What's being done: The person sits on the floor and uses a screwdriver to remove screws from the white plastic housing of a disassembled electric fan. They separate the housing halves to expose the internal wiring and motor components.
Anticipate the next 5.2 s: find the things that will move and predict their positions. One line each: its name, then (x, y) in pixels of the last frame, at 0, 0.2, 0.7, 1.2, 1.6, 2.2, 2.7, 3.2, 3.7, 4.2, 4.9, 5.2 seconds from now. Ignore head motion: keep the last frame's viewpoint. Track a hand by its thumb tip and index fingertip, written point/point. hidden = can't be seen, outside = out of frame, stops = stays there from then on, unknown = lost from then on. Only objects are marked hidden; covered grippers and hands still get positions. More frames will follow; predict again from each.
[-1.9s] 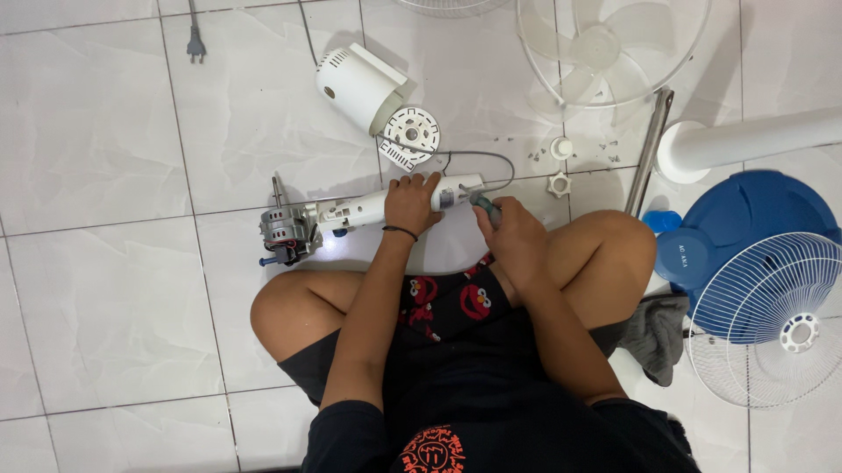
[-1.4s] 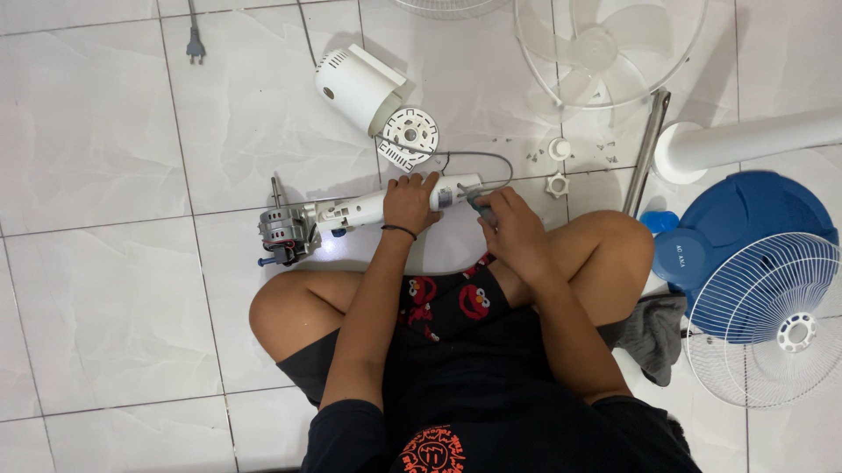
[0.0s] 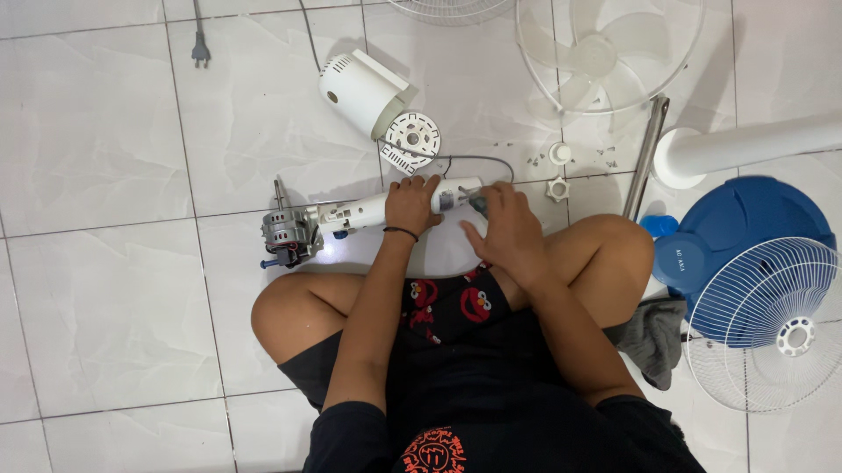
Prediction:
green-handled screwdriver: (478, 202) (478, 201) (480, 201) (480, 203) (481, 203) (480, 203) (480, 203) (480, 203) (482, 201) (486, 202) (535, 170) (527, 176)
left hand: (439, 220)/(437, 179) (439, 220)/(437, 180) (439, 219)/(436, 180) (438, 220)/(436, 178) (438, 220)/(436, 178) (438, 219)/(435, 178) (438, 219)/(434, 179) (438, 219)/(435, 178) (437, 219)/(434, 178) (437, 219)/(434, 179) (452, 210)/(432, 172) (465, 175)/(464, 160)
right hand: (471, 223)/(484, 193) (472, 212)/(489, 197) (474, 215)/(497, 195) (470, 219)/(501, 189) (472, 216)/(496, 185) (477, 214)/(499, 179) (469, 219)/(500, 183) (480, 213)/(503, 185) (484, 212)/(501, 196) (492, 218)/(503, 199) (555, 177)/(568, 169) (547, 180)/(559, 171)

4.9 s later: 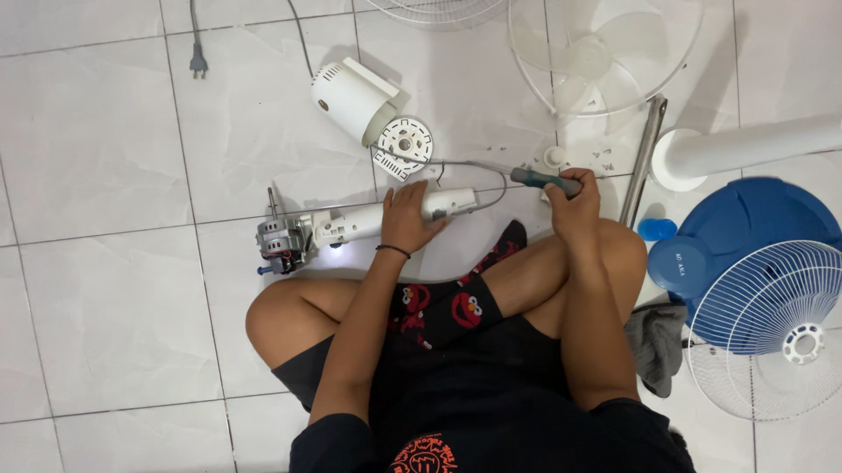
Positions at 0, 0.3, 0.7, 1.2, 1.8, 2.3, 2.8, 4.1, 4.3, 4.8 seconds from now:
green-handled screwdriver: (529, 177) (521, 184) (546, 170) (541, 171) (501, 215) (492, 229) (471, 227) stops
left hand: (447, 218)/(426, 180) (459, 183)/(458, 168) (459, 169)/(457, 166) (449, 157)/(448, 145) (404, 213)/(409, 181) (411, 236)/(409, 194) stops
right hand: (550, 184)/(563, 176) (542, 187)/(554, 178) (565, 178)/(578, 172) (566, 176)/(570, 173) (524, 215)/(529, 211) (500, 232)/(512, 226) (465, 231)/(484, 235) (475, 230)/(494, 225) (469, 233)/(484, 227) (467, 240)/(488, 227)

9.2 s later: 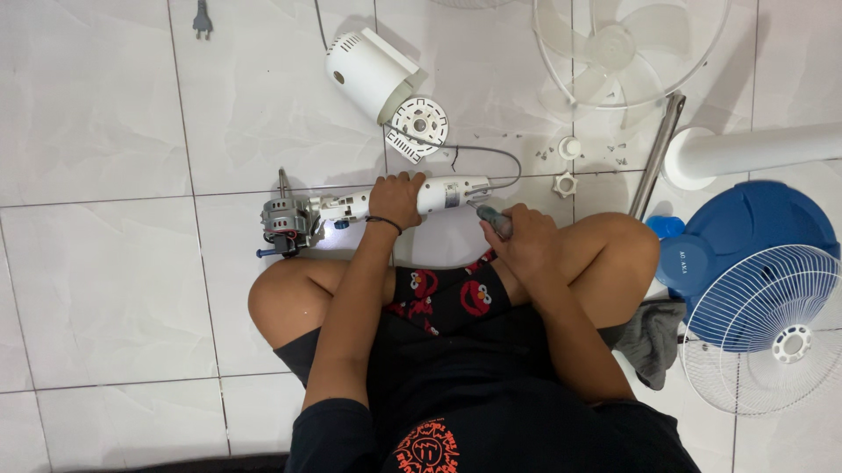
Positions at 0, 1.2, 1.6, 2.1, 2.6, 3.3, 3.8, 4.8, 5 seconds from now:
right hand: (484, 224)/(507, 216) (472, 220)/(495, 219) (487, 228)/(481, 214) (476, 226)/(482, 216) (477, 218)/(496, 215) (479, 219)/(485, 203) (477, 224)/(484, 201) (480, 227)/(488, 201) (477, 229)/(495, 196)

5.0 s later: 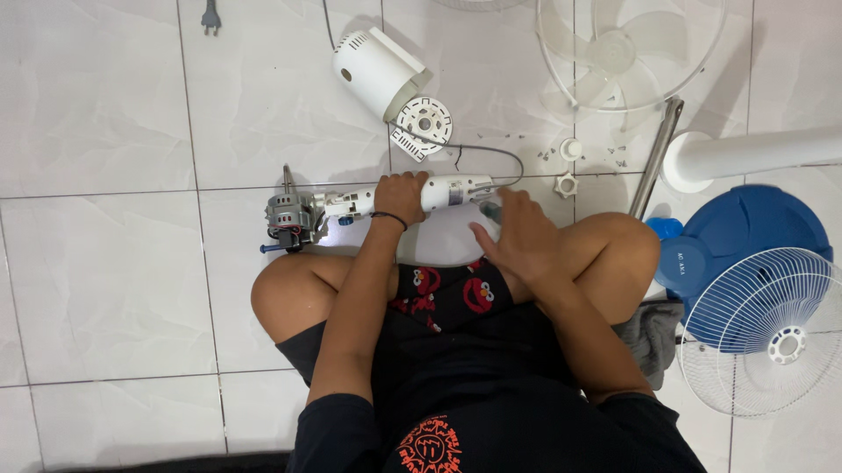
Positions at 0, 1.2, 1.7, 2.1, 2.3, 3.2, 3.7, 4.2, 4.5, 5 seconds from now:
green-handled screwdriver: (488, 208) (492, 207) (541, 188) (539, 175) (534, 177) (559, 163) (551, 166) (473, 217) (449, 230) (444, 236)
small metal screw: hidden hidden (490, 177) (475, 166) (462, 173) hidden hidden hidden hidden hidden
left hand: (424, 215)/(423, 181) (425, 214)/(423, 180) (422, 212)/(424, 180) (452, 208)/(435, 163) (468, 188)/(462, 162) (442, 166)/(438, 163) (401, 175)/(400, 172) (350, 214)/(361, 210) (349, 200)/(352, 200) (340, 201)/(350, 194)
right hand: (481, 226)/(500, 193) (503, 224)/(503, 205) (555, 201)/(571, 182) (562, 186)/(576, 171) (555, 187)/(570, 171) (583, 174)/(595, 163) (568, 176)/(584, 164) (497, 207)/(504, 201) (474, 228)/(479, 216) (464, 238)/(465, 226)

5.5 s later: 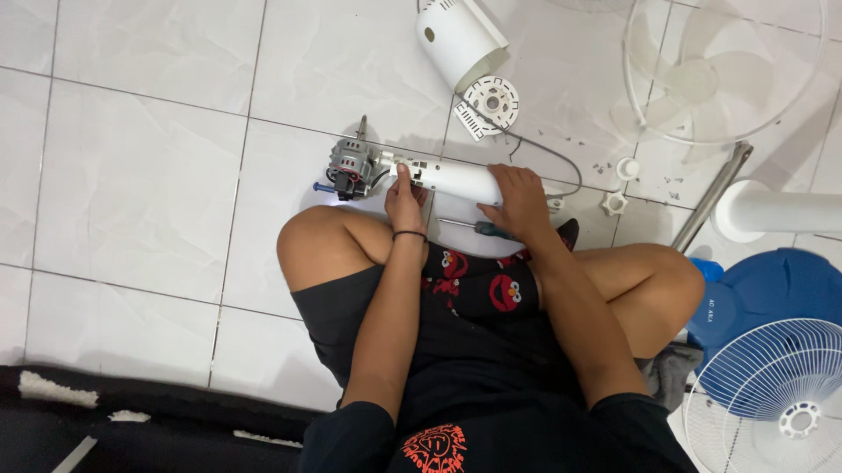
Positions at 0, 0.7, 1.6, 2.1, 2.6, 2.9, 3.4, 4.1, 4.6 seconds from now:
green-handled screwdriver: (485, 229) (485, 229) (485, 229) (485, 229) (485, 229) (485, 229) (485, 229) (485, 229) (515, 235)
fan motor with white neck housing: (424, 175) (426, 186) (427, 196) (429, 196) (428, 194) (426, 191) (418, 185) (418, 182) (416, 162)
white housing half with switches and wiring: hidden (468, 171) (479, 177) (484, 175) (480, 175) (482, 167) (482, 167) (482, 167) (492, 148)
left hand: (400, 168)/(413, 174) (421, 173)/(398, 172) (421, 184)/(401, 168) (420, 181)/(402, 169) (420, 183)/(400, 172) (419, 181)/(399, 170) (371, 175)/(382, 161) (385, 170)/(378, 153) (382, 153)/(370, 136)
right hand: (479, 207)/(488, 166) (478, 213)/(481, 180) (513, 190)/(513, 177) (513, 173)/(512, 165) (511, 180)/(522, 166) (512, 223)/(518, 208) (508, 210)/(510, 204) (506, 206)/(518, 208) (454, 229)/(448, 218)

